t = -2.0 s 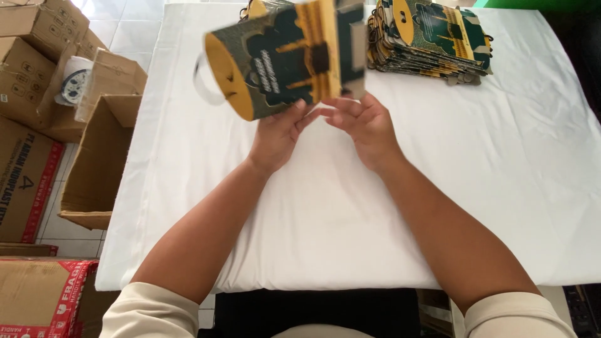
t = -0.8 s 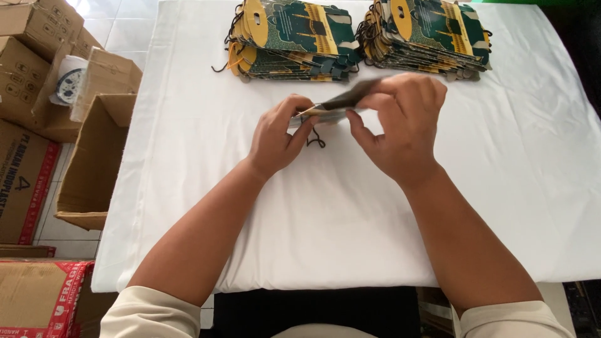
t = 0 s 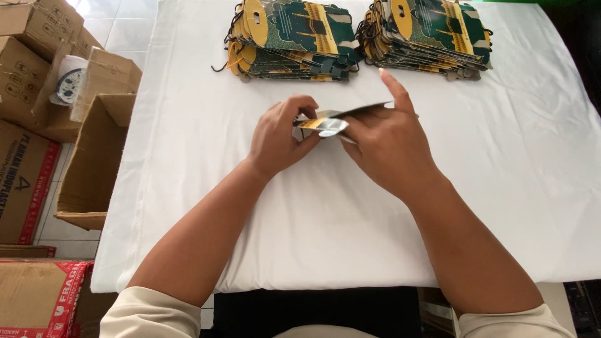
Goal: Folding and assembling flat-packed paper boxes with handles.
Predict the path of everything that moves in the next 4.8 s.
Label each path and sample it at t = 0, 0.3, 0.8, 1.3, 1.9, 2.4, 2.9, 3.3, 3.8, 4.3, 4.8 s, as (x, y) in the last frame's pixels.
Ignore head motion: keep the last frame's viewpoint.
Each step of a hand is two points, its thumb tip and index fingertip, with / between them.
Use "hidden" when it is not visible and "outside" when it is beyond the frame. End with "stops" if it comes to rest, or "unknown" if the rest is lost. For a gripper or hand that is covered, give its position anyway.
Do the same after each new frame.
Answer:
green and yellow paper gift box: (333, 120) (343, 101) (328, 90) (329, 104) (332, 94) (334, 96) (333, 99) (326, 99) (323, 96) (338, 91) (339, 94)
left hand: (317, 131)/(313, 109) (342, 134)/(306, 77) (321, 111)/(291, 81) (325, 129)/(302, 103) (311, 113)/(315, 97) (307, 113)/(309, 103) (302, 112)/(311, 110) (298, 109)/(300, 107) (295, 96)/(306, 92) (333, 132)/(334, 105) (323, 127)/(326, 118)
right hand: (339, 126)/(341, 126) (342, 117)/(345, 109) (342, 107)/(347, 99) (344, 113)/(347, 102) (334, 118)/(334, 101) (344, 116)/(352, 95) (342, 114)/(329, 104) (357, 107)/(351, 97) (361, 122)/(359, 90) (341, 132)/(354, 92) (346, 123)/(337, 110)

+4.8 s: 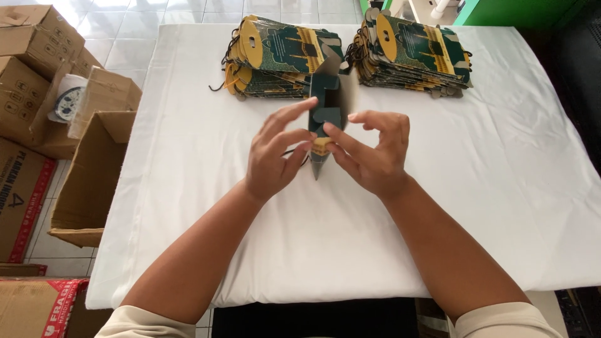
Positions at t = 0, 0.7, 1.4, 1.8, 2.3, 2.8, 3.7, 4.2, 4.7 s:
green and yellow paper gift box: (328, 113) (326, 112) (319, 118) (331, 114) (318, 117) (318, 120) (310, 108) (324, 126) (331, 132)
left hand: (314, 143)/(317, 135) (311, 139)/(316, 138) (281, 127)/(278, 95) (322, 156)/(321, 131) (325, 152)/(319, 126) (314, 153)/(308, 142) (310, 141)/(285, 127) (302, 139)/(296, 121) (318, 149)/(304, 129)
right hand: (335, 139)/(326, 128) (334, 136)/(323, 134) (334, 137)/(352, 126) (348, 124)/(336, 119) (326, 144)/(332, 132) (327, 148)/(323, 143) (352, 140)/(350, 108) (345, 121)/(336, 123) (326, 129)/(330, 128)

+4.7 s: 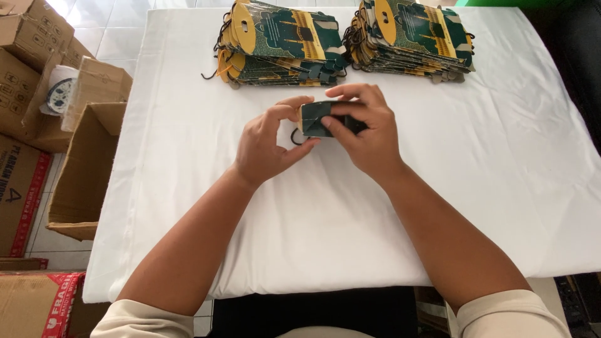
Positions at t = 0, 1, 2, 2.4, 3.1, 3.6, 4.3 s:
green and yellow paper gift box: (327, 119) (327, 118) (317, 126) (315, 125) (311, 121) (304, 120) (311, 104)
left hand: (314, 138)/(298, 117) (315, 135)/(300, 132) (316, 139)/(313, 125) (320, 144)/(316, 127) (318, 135)/(313, 130) (309, 124)/(304, 125) (301, 129)/(289, 97)
right hand: (322, 117)/(326, 115) (328, 122)/(337, 126) (318, 131)/(315, 113) (323, 125)/(322, 115) (314, 137)/(313, 108) (313, 142)/(313, 121) (331, 124)/(336, 99)

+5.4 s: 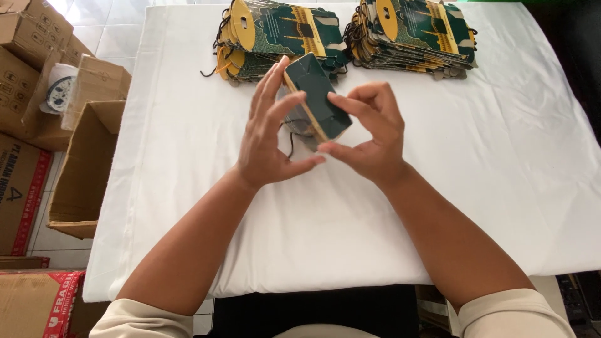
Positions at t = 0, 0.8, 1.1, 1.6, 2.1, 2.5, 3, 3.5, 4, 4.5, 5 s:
green and yellow paper gift box: (316, 99) (326, 128) (315, 113) (321, 123) (318, 115) (310, 105) (317, 120) (317, 123) (319, 123) (307, 60) (321, 94)
left hand: (327, 155)/(303, 96) (334, 171)/(325, 140) (325, 151)/(307, 115) (327, 157)/(305, 127) (329, 153)/(306, 121) (314, 137)/(269, 66) (312, 144)/(294, 106) (310, 149)/(296, 106) (319, 150)/(299, 106) (297, 109)/(287, 86) (306, 120)/(275, 72)
right hand: (320, 149)/(334, 95) (355, 106)/(351, 101) (329, 125)/(335, 76) (332, 122)/(332, 103) (317, 154)/(333, 85) (332, 123)/(339, 83) (335, 136)/(333, 91) (336, 138)/(336, 105) (338, 137)/(340, 106) (361, 87)/(415, 50) (344, 100)/(349, 74)

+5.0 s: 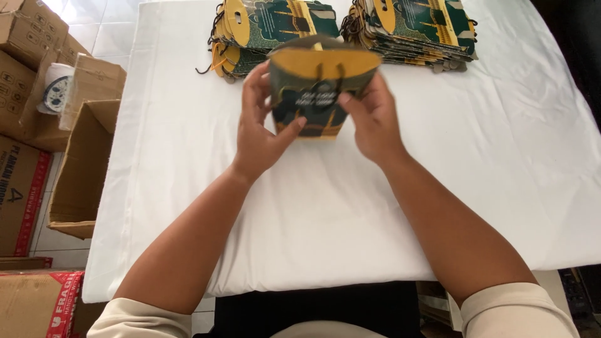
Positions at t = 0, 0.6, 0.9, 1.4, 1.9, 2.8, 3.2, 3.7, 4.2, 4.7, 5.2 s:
green and yellow paper gift box: (317, 90) (315, 104) (316, 107) (318, 105) (318, 110) (321, 114) (312, 109) (312, 111) (312, 113) (309, 111) (294, 102)
left hand: (302, 117)/(270, 68) (316, 140)/(289, 83) (317, 141)/(290, 84) (319, 138)/(288, 84) (323, 143)/(298, 88) (321, 144)/(300, 89) (315, 131)/(266, 74) (292, 110)/(291, 90) (297, 116)/(288, 104) (298, 111)/(277, 94) (314, 150)/(290, 73)
right hand: (341, 96)/(346, 69) (336, 121)/(333, 95) (335, 114)/(329, 119) (440, 70)/(431, 75) (334, 109)/(339, 76) (353, 108)/(342, 87) (335, 104)/(334, 75) (335, 108)/(333, 83) (332, 112)/(335, 94) (337, 106)/(343, 82) (309, 147)/(301, 99)

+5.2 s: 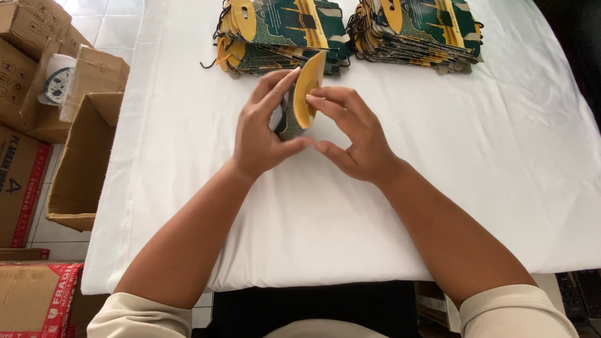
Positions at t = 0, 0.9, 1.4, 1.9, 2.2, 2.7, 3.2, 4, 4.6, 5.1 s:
green and yellow paper gift box: (300, 99) (316, 114) (317, 115) (319, 120) (318, 123) (294, 67) (81, 92) (84, 183) hidden hidden
green and yellow paper gift box: (285, 21) (285, 21) (285, 21) (285, 21) (285, 21) (285, 21) (285, 21) (285, 21) (285, 21) (280, 8)
left hand: (319, 147)/(297, 69) (299, 105)/(299, 100) (284, 105)/(304, 102) (301, 105)/(305, 109) (310, 113)/(314, 106) (284, 98)/(269, 71) (74, 108)/(56, 95) (194, 87)/(183, 70) (307, 123)/(304, 104) (306, 118)/(297, 89)
right hand: (315, 144)/(308, 96) (344, 100)/(346, 84) (351, 102)/(320, 98) (330, 105)/(327, 104) (321, 106)/(318, 106) (318, 117)/(319, 102) (309, 137)/(306, 133) (307, 136)/(304, 134) (296, 61)/(302, 55) (313, 25)/(308, 9)

